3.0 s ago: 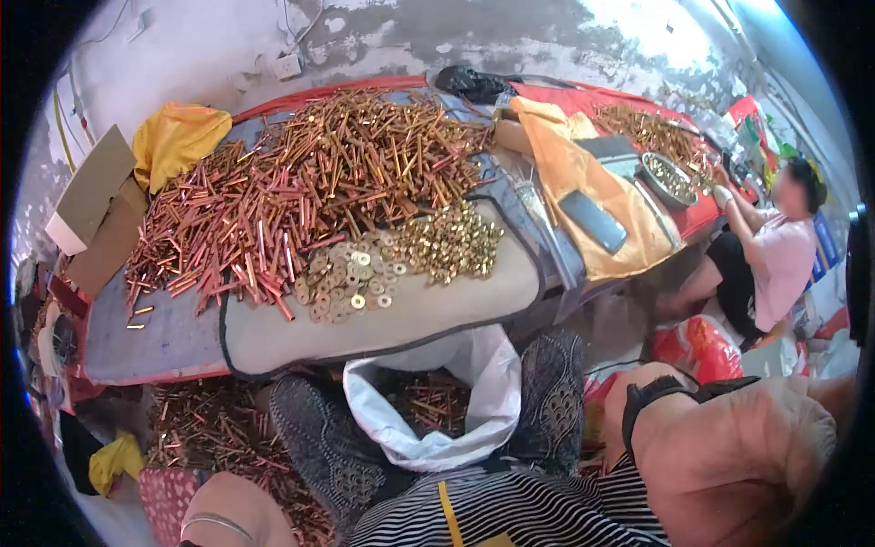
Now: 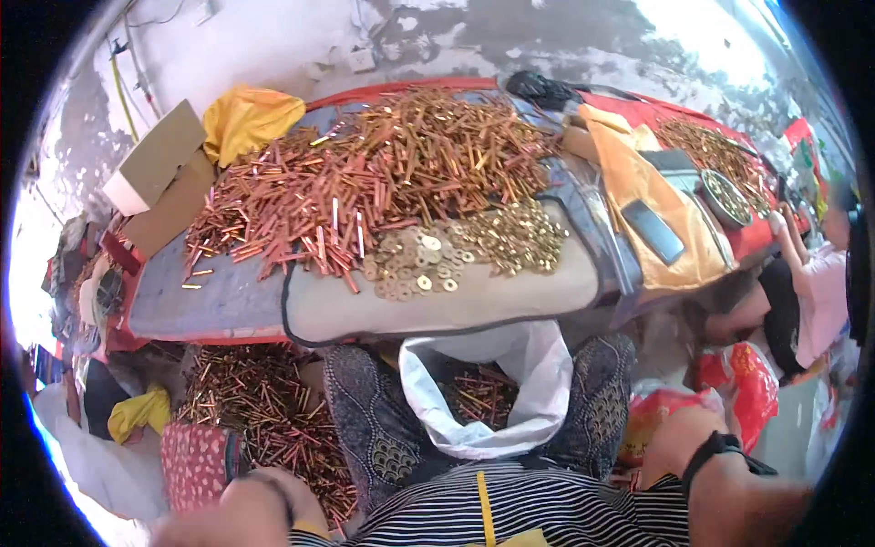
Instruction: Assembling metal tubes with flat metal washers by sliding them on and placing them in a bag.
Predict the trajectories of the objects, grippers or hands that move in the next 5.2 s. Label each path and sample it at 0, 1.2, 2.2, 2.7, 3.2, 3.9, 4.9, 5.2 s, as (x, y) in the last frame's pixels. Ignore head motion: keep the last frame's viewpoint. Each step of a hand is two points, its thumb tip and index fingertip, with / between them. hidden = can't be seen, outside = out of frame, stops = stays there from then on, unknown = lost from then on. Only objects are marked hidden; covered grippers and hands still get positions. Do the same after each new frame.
bunch of copper-colored metal tubes: hidden hidden (345, 247) (431, 255) (500, 283) (500, 293) (501, 295) (440, 279)
left hand: outside (367, 249)/(342, 238) (351, 248)/(349, 246) (436, 261)/(448, 268) (509, 295)/(514, 288) (477, 280)/(491, 277) (501, 297)/(508, 300) (454, 278)/(461, 277)
right hand: (715, 527)/(701, 521) (518, 282)/(510, 266) (496, 289)/(490, 280) (509, 272)/(504, 243) (522, 268)/(514, 261) (535, 259)/(527, 260) (513, 286)/(512, 272) (531, 264)/(531, 253)

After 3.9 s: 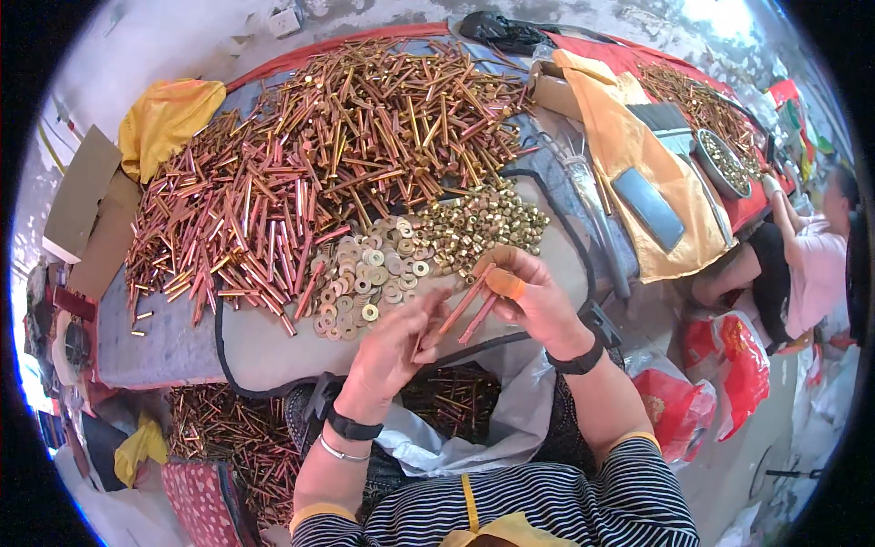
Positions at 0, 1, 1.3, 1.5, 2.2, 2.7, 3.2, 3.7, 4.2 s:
bunch of copper-colored metal tubes: (451, 317) (454, 316) (370, 310) (377, 322) (247, 338) (257, 321) (359, 333) (328, 310) (322, 303)
left hand: (419, 301)/(438, 288) (454, 318)/(463, 315) (387, 308)/(397, 302) (392, 319)/(410, 303) (234, 315)/(246, 300) (253, 300)/(267, 282) (373, 332)/(390, 340) (334, 300)/(343, 278) (311, 294)/(320, 276)
right hand: (495, 271)/(484, 270) (468, 308)/(464, 286) (491, 285)/(489, 268) (424, 318)/(423, 304) (320, 276)/(303, 270) (320, 259)/(307, 251) (405, 345)/(371, 318) (408, 210)/(401, 195) (363, 191)/(358, 179)

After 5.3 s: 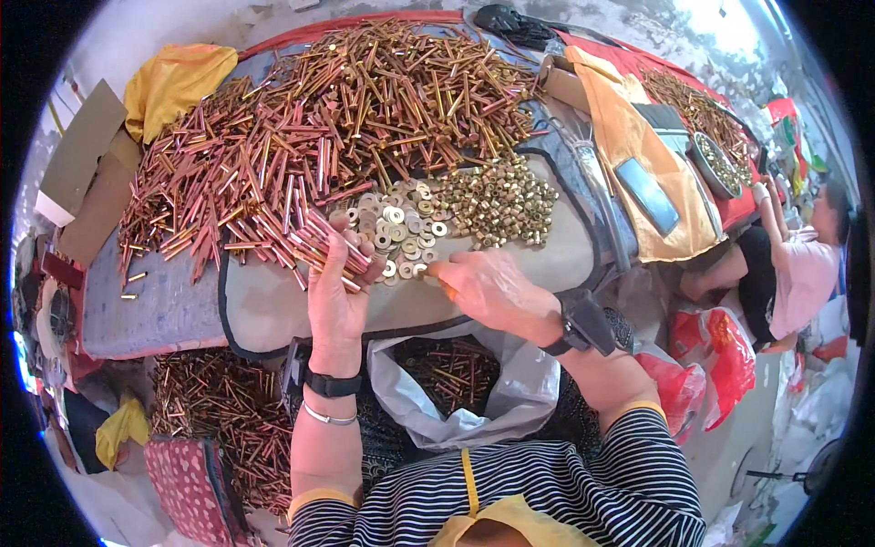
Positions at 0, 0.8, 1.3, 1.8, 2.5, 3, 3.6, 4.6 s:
bunch of copper-colored metal tubes: (332, 252) (355, 260) (385, 263) (437, 283) (425, 290) (455, 302) stops
brass-colored bolt: (431, 273) (461, 255) (465, 260) (453, 275) (448, 263) (495, 288) (487, 290) (479, 280)
flat metal washer: (420, 269) (450, 257) (457, 260) hidden hidden hidden hidden hidden
small brass cone nut: hidden hidden hidden hidden (503, 237) (508, 273) (495, 280) (492, 267)
left hand: (336, 235)/(340, 221) (371, 247)/(377, 242) (403, 250)/(406, 245) (439, 274)/(455, 269) (446, 279)/(456, 276) (481, 308)/(484, 304) (476, 304)/(478, 302) (469, 304)/(474, 290)
right hand: (456, 285)/(444, 275) (475, 264)/(459, 247) (482, 270)/(472, 250) (505, 242)/(499, 211) (507, 239)/(503, 235) (511, 273)/(509, 264) (501, 274)/(501, 266) (504, 262)/(506, 264)

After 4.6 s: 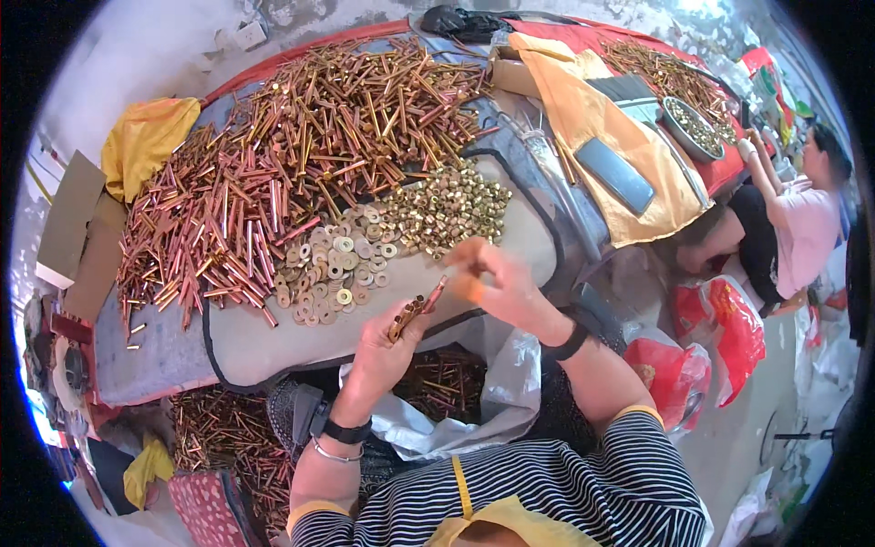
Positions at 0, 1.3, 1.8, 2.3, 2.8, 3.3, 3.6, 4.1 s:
bunch of copper-colored metal tubes: (405, 320) (412, 324) (408, 325) (430, 342) (324, 295) (307, 282) (302, 292) (321, 290)
brass-colored bolt: (433, 295) (438, 303) (431, 307) (453, 317) hidden hidden hidden hidden
brass-colored bolt: hidden hidden hidden hidden hidden hidden (401, 222) (414, 270)
small brass cone nut: (444, 280) (446, 294) (438, 301) hidden hidden hidden hidden hidden
left hand: (426, 321)/(430, 306) (425, 327)/(430, 315) (426, 327)/(429, 310) (427, 343)/(434, 321) (334, 281)/(342, 262) (313, 274)/(320, 259) (301, 277)/(310, 267) (326, 274)/(331, 262)
right hand: (451, 276)/(456, 276) (446, 287)/(449, 279) (444, 296)/(451, 289) (456, 301)/(456, 300) (380, 217)/(378, 209) (342, 196)/(335, 188) (434, 215)/(425, 209) (439, 272)/(438, 267)

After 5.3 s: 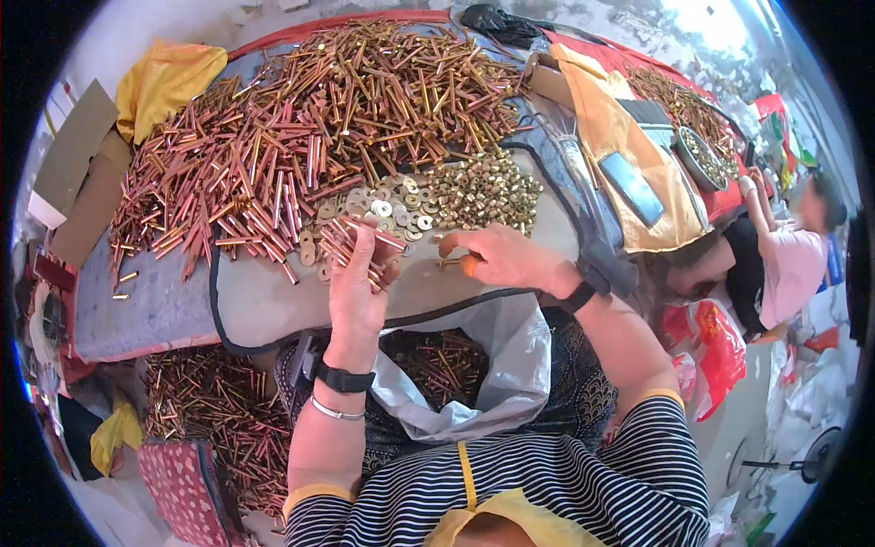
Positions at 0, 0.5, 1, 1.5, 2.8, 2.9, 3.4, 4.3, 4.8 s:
bunch of copper-colored metal tubes: (357, 250) (372, 256) (383, 261) (380, 261) (397, 263) (403, 263) (439, 285) stops
brass-colored bolt: (455, 260) (449, 253) (461, 258) (457, 260) (413, 236) (418, 236) (472, 273) stops
small brass cone nut: hidden hidden hidden hidden (461, 228) (461, 228) (480, 261) stops
left hand: (362, 230)/(370, 223) (382, 240)/(388, 235) (393, 243)/(400, 241) (395, 245)/(401, 242) (408, 246)/(421, 241) (412, 248)/(424, 243) (468, 289)/(473, 290) (465, 293)/(468, 282) (462, 292)/(465, 287)
right hand: (470, 266)/(446, 256) (471, 262)/(452, 243) (481, 266)/(468, 247) (477, 266)/(464, 249) (463, 241)/(454, 225) (468, 236)/(461, 220) (482, 254)/(478, 248) (490, 251)/(491, 244) (490, 258)/(489, 259)

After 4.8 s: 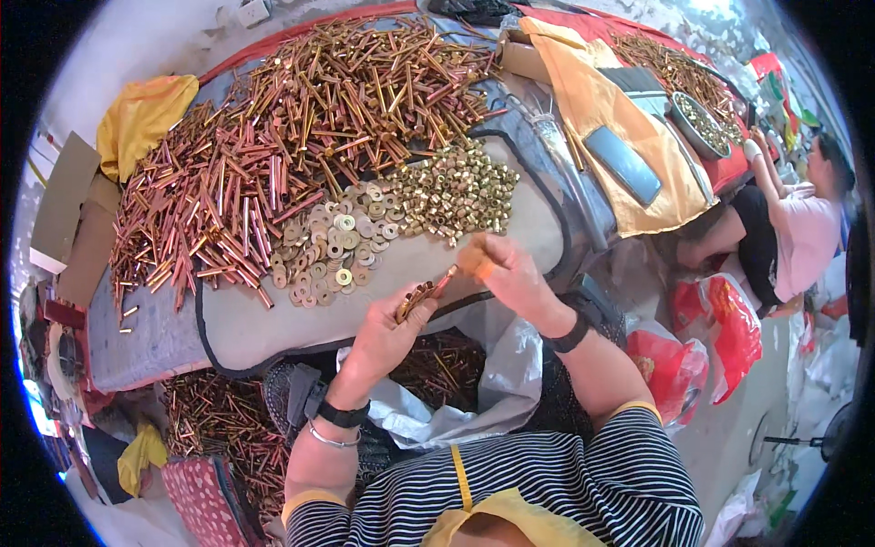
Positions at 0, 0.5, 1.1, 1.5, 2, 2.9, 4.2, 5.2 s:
bunch of copper-colored metal tubes: (416, 301) (416, 305) (429, 312) (349, 284) (315, 270) (298, 267) (315, 268) (348, 272)
brass-colored bolt: hidden hidden hidden hidden hidden (391, 278) (430, 265) (422, 261)
left hand: (434, 303)/(439, 296) (437, 306)/(438, 305) (438, 311)/(442, 288) (380, 279)/(390, 265) (316, 256)/(327, 240) (293, 254)/(299, 238) (310, 254)/(315, 239) (359, 256)/(368, 253)
right hand: (460, 265)/(461, 265) (451, 277)/(457, 270) (453, 283)/(458, 277) (440, 244)/(439, 238) (361, 142)/(362, 141) (405, 283)/(405, 270) (455, 271)/(454, 269) (437, 270)/(426, 254)

